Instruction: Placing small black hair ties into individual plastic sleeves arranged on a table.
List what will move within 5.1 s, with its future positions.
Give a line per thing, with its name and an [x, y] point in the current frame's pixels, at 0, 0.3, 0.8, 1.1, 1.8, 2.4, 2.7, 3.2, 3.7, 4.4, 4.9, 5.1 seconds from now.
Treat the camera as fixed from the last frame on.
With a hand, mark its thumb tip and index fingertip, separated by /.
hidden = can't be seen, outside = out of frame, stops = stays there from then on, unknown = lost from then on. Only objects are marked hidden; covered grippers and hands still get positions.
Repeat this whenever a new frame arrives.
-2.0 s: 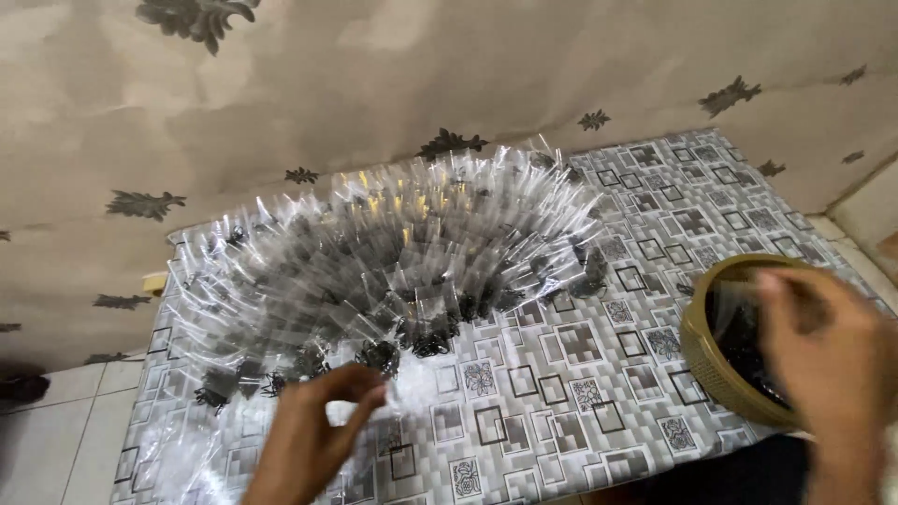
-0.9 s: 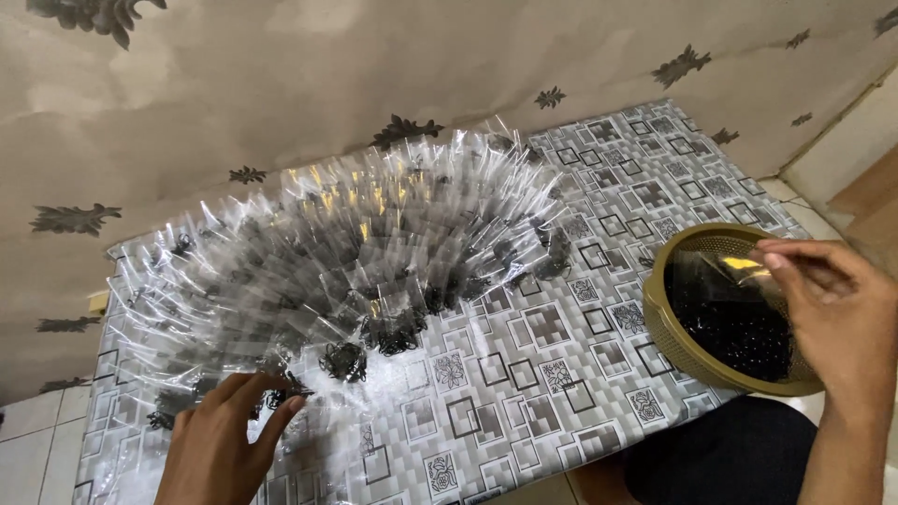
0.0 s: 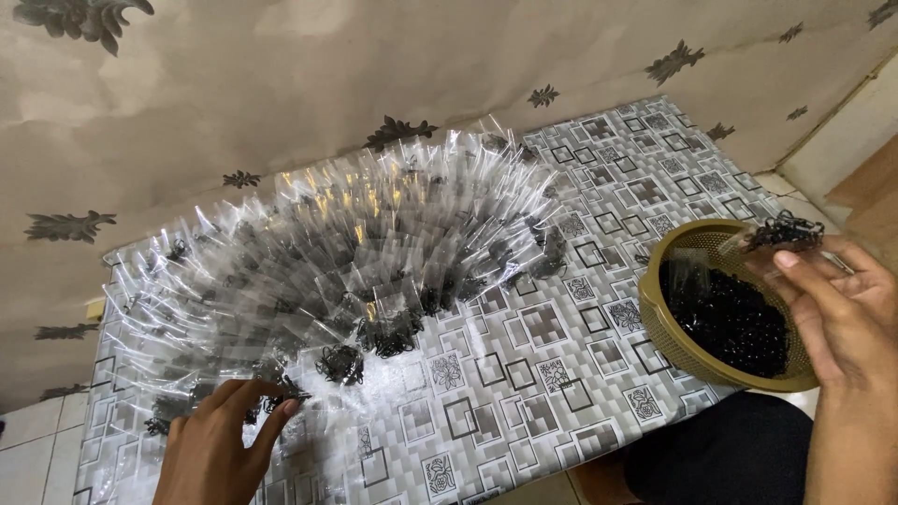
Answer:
clear plastic sleeve: [765, 244] [759, 254] [755, 268] [744, 258] [483, 377] [336, 415] hidden hidden hidden hidden hidden hidden
clear plastic sleeve: [686, 276] [686, 276] [686, 276] [686, 276] [686, 276] [692, 274] [695, 273] [693, 263] [733, 280] [729, 281] [755, 236] [759, 241]
left hand: [296, 403]/[283, 399] [293, 402]/[280, 399] [292, 403]/[280, 400] [291, 402]/[277, 400] [407, 439]/[404, 374] [359, 427]/[359, 388] [291, 417]/[274, 389] [284, 404]/[269, 390] [281, 402]/[267, 394] stops
right hand: [783, 259]/[806, 252] [785, 266]/[814, 230] [775, 252]/[775, 250] [767, 254]/[780, 247] [510, 396]/[499, 376] [639, 272]/[619, 277] [673, 286]/[721, 235] [699, 261]/[710, 236] [726, 282]/[754, 229] [722, 281]/[731, 269] [774, 257]/[767, 251] [797, 253]/[787, 245]

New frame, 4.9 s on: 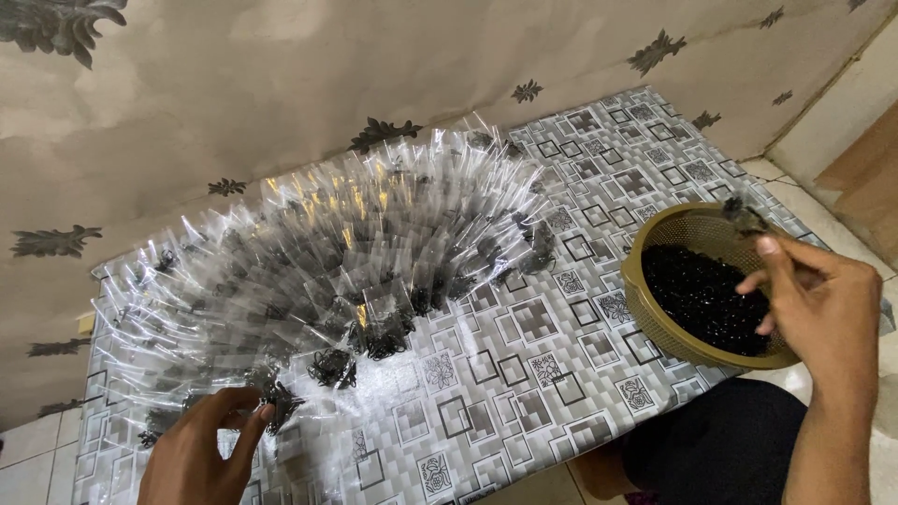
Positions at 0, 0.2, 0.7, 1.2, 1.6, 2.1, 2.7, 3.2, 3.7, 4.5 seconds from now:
clear plastic sleeve: [741, 222] [745, 226] [725, 248] [731, 261] [727, 258] [735, 255] [344, 407] [374, 386] hidden hidden
left hand: [270, 408]/[260, 402] [270, 409]/[259, 405] [267, 410]/[256, 403] [269, 409]/[256, 404] [267, 409]/[254, 401] [264, 409]/[254, 400] [305, 414]/[306, 397] [400, 464]/[388, 409] [380, 442]/[380, 390] [341, 484]/[350, 417]
right hand: [759, 242]/[753, 237] [782, 237]/[772, 230] [757, 246]/[776, 255] [756, 243]/[747, 244] [755, 249]/[763, 235] [756, 249]/[784, 230] [431, 407]/[416, 354] [501, 325]/[480, 297] [680, 349]/[663, 270] [674, 341]/[671, 260]

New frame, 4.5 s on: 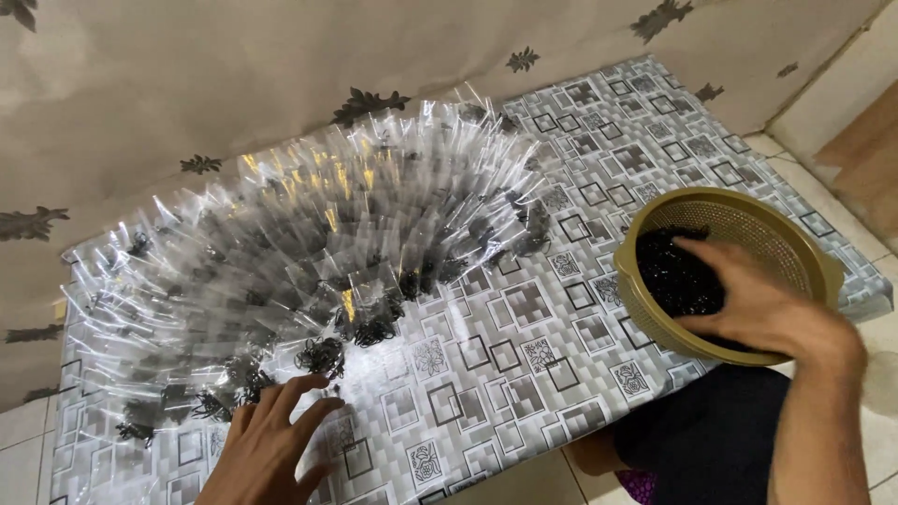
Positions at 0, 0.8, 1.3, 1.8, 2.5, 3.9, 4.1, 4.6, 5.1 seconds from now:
clear plastic sleeve: hidden hidden [299, 381] [296, 333] [324, 341] [332, 339] [323, 336] [313, 339] [315, 341]
left hand: [331, 471]/[339, 404] [327, 448]/[327, 432] [304, 390]/[310, 381] [274, 332]/[308, 319] [256, 348]/[350, 336] [342, 362]/[328, 325] [322, 358]/[312, 320] [313, 358]/[305, 314] [311, 363]/[303, 318]
right hand: [673, 325]/[672, 240] [727, 248]/[724, 195] [684, 304]/[685, 295] [662, 245]/[656, 228] [361, 330]/[349, 319] [344, 333]/[357, 342] [350, 327]/[361, 324] [333, 360]/[327, 338] [331, 381]/[306, 358]

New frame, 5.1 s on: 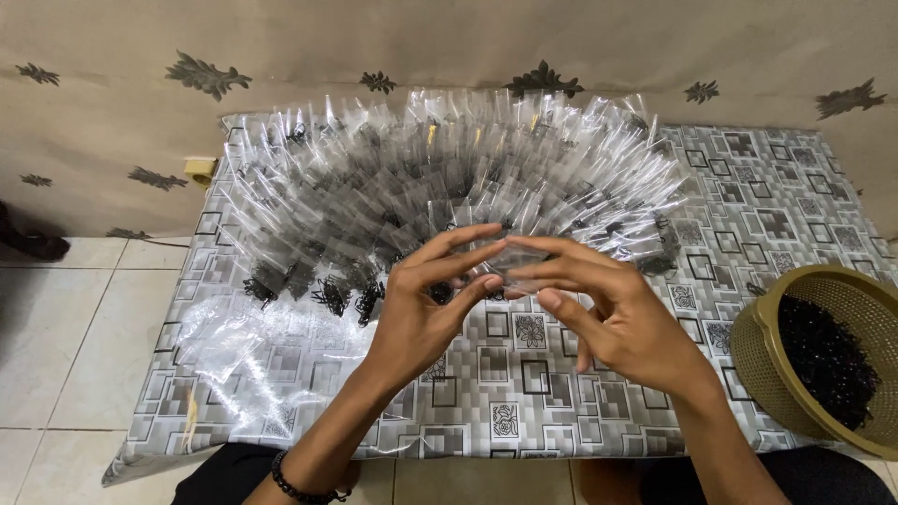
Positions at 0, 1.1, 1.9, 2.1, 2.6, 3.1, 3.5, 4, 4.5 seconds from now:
olive plastic basket: [828, 359] [828, 359] [828, 359] [828, 359] [828, 359] [828, 359] [827, 354] [719, 347] [746, 350]
clear plastic sleeve: [519, 265] [526, 282] [528, 288] [523, 288] [518, 284] [503, 263] stops
left hand: [500, 284]/[506, 243] [511, 299]/[526, 272] [513, 302]/[524, 277] [512, 302]/[521, 282] [508, 294]/[520, 281] [491, 274]/[497, 256] [493, 276]/[500, 260] [491, 277]/[496, 260] [494, 285]/[494, 263]
right hand: [537, 303]/[506, 277] [515, 344]/[493, 286] [514, 331]/[496, 292] [522, 331]/[500, 300] [526, 303]/[508, 309] [728, 256]/[723, 234] [777, 369]/[758, 332] [710, 363]/[698, 345] [698, 346]/[695, 308]

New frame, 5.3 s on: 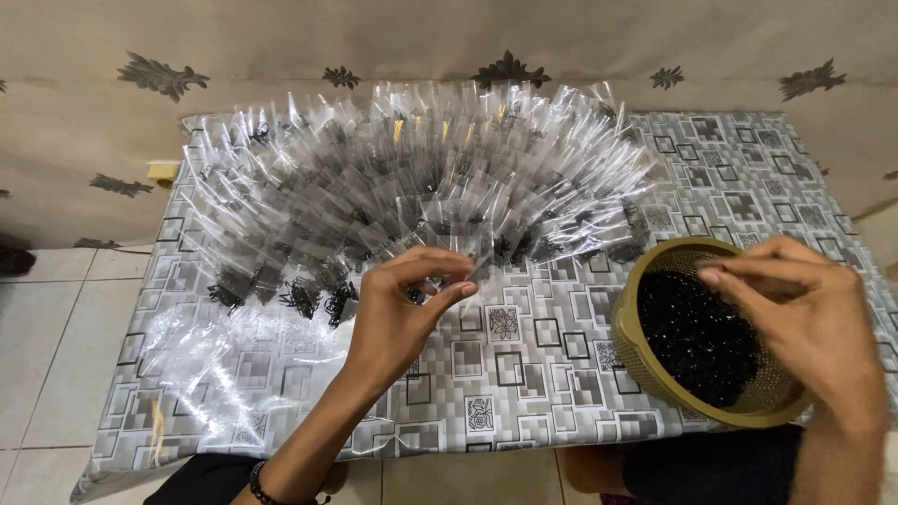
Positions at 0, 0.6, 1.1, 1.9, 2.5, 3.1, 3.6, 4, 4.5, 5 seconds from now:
clear plastic sleeve: [480, 275] [511, 313] [511, 312] [497, 293] [498, 295] [512, 311] [522, 313] [524, 325] [525, 312] [521, 313]
pinch of black hair ties: [702, 267] [536, 308] [506, 313] hidden hidden hidden hidden hidden [506, 316] [517, 316]
pinch of black hair ties: hidden hidden hidden [692, 287] [719, 266] [536, 303] [525, 317] hidden hidden hidden
left hand: [475, 291]/[475, 271] [510, 331]/[517, 312] [502, 315]/[508, 302] [491, 294]/[493, 283] [492, 295]/[495, 286] [507, 318]/[517, 302] [510, 319]/[519, 306] [511, 312]/[528, 304] [525, 337]/[532, 312] [514, 313]/[529, 309]
right hand: [703, 282]/[708, 268] [541, 321]/[529, 306] [572, 303]/[570, 282] [702, 299]/[703, 285] [723, 283]/[728, 265] [547, 316]/[540, 298] [556, 310]/[548, 294] [541, 331]/[540, 316] [536, 332]/[516, 327] [561, 311]/[531, 316]

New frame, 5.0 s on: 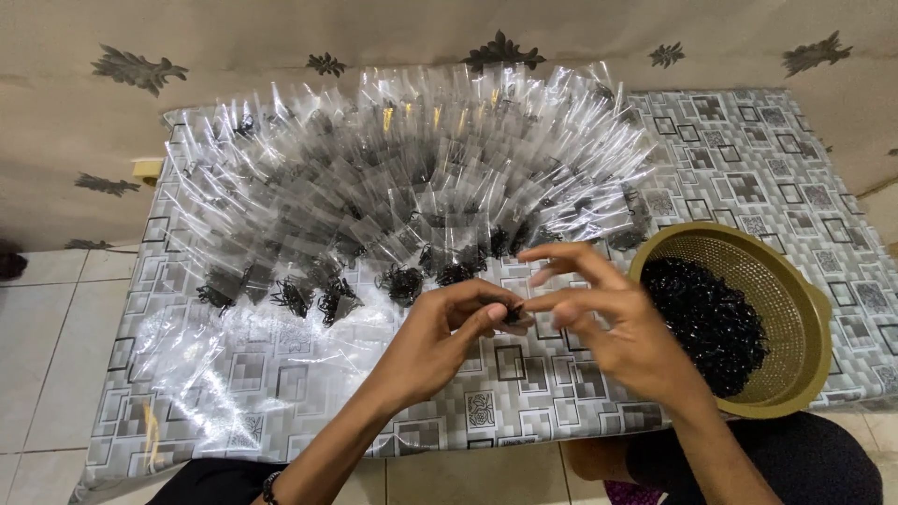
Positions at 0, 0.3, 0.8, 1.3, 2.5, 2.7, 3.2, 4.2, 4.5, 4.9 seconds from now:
clear plastic sleeve: [515, 309] [495, 291] [496, 291] [510, 308] [529, 318] [528, 318] [523, 317] [524, 306] [520, 304] [487, 287]
pinch of black hair ties: [511, 313] [492, 291] hidden hidden hidden hidden hidden hidden hidden hidden
pinch of black hair ties: hidden hidden [670, 294] [636, 291] [546, 320] [544, 320] [525, 324] [511, 311] [509, 311] [484, 288]
left hand: [507, 309]/[524, 304] [483, 285]/[502, 276] [479, 285]/[499, 282] [495, 302]/[516, 302] [502, 306]/[524, 309] [504, 307]/[524, 306] [504, 309]/[527, 305] [515, 325]/[526, 299] [512, 317]/[525, 287] [488, 292]/[499, 258]
right hand: [555, 307]/[525, 312] [680, 289]/[665, 271] [678, 310]/[677, 290] [638, 311]/[634, 292] [608, 299]/[588, 295] [580, 324]/[564, 315] [579, 313]/[540, 321] [594, 297]/[536, 315] [613, 288]/[559, 286] [651, 332]/[640, 284]

